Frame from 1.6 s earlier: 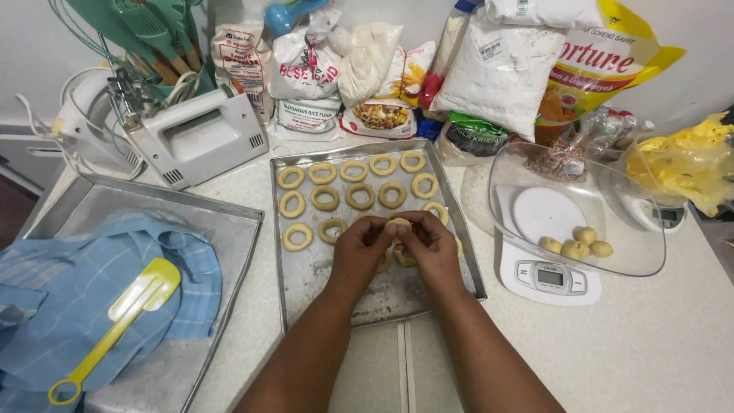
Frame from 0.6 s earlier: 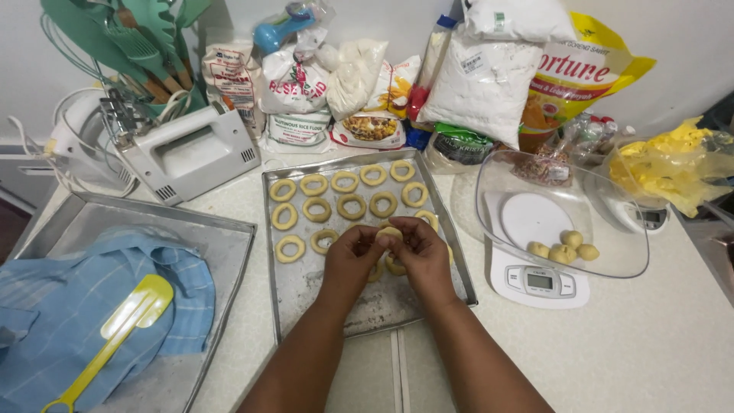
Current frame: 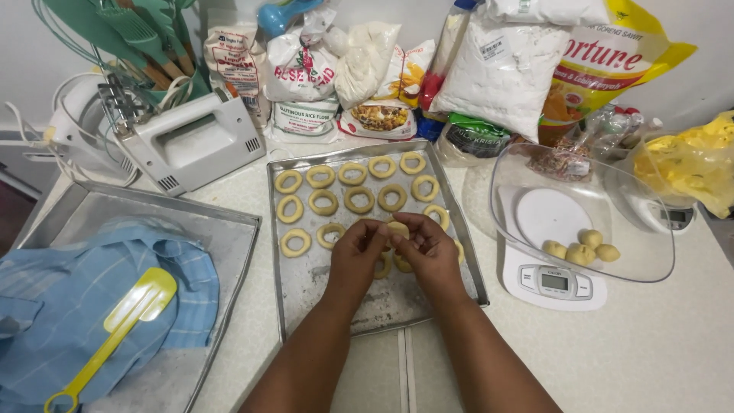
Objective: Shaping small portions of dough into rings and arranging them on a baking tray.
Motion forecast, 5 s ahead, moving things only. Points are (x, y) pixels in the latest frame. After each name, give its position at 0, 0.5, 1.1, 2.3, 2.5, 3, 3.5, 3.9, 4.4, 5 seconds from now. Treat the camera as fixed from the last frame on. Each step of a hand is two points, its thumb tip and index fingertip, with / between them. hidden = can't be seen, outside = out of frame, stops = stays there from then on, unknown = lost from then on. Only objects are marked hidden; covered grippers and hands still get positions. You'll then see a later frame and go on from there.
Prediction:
right hand: (396, 237)/(399, 217) (396, 236)/(397, 217) (392, 240)/(399, 214) (397, 234)/(400, 217) (391, 239)/(399, 212) (383, 245)/(397, 212) (396, 237)/(399, 214) (386, 244)/(396, 212) (382, 246)/(395, 210) (393, 236)/(398, 212)

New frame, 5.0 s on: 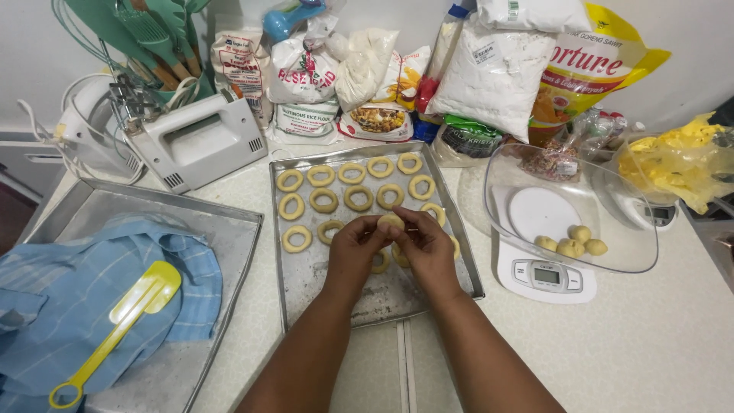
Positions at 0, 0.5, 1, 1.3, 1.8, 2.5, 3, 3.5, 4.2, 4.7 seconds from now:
left hand: (389, 220)/(390, 216) (390, 224)/(387, 223) (381, 221)/(387, 232) (384, 221)/(388, 231) (388, 226)/(385, 229) (391, 227)/(387, 234) (387, 223)/(390, 224) (380, 222)/(385, 231) stops
right hand: (391, 229)/(396, 206) (392, 228)/(390, 225) (391, 231)/(390, 234) (396, 227)/(390, 225) (395, 228)/(390, 230) (397, 226)/(391, 217) (390, 236)/(403, 198) (389, 237)/(404, 194) (396, 235)/(409, 194) (401, 232)/(414, 194)

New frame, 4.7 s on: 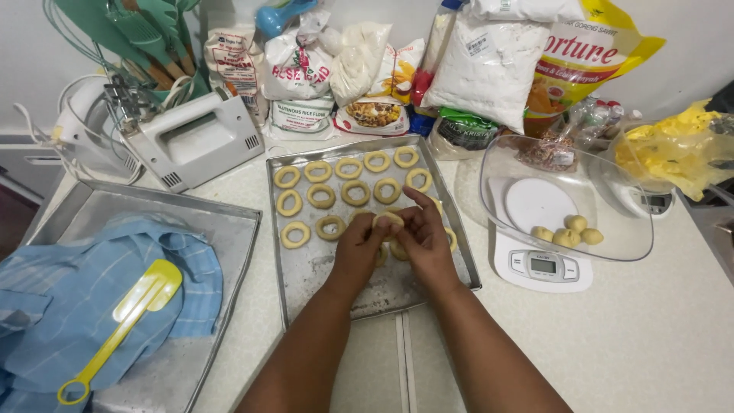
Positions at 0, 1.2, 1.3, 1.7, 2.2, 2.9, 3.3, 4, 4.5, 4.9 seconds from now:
left hand: (384, 214)/(385, 230) (374, 205)/(385, 229) (376, 205)/(384, 230) (374, 208)/(384, 230) (386, 217)/(388, 229) (387, 220)/(385, 229) (387, 221)/(389, 232) (371, 211)/(379, 224) (364, 208)/(378, 222) (384, 217)/(390, 231)
right hand: (398, 226)/(410, 187) (390, 231)/(389, 200) (389, 230)/(387, 200) (389, 231)/(386, 204) (393, 225)/(393, 201) (394, 227)/(389, 215) (402, 219)/(395, 213) (383, 227)/(381, 213) (386, 224)/(387, 205) (408, 213)/(394, 209)

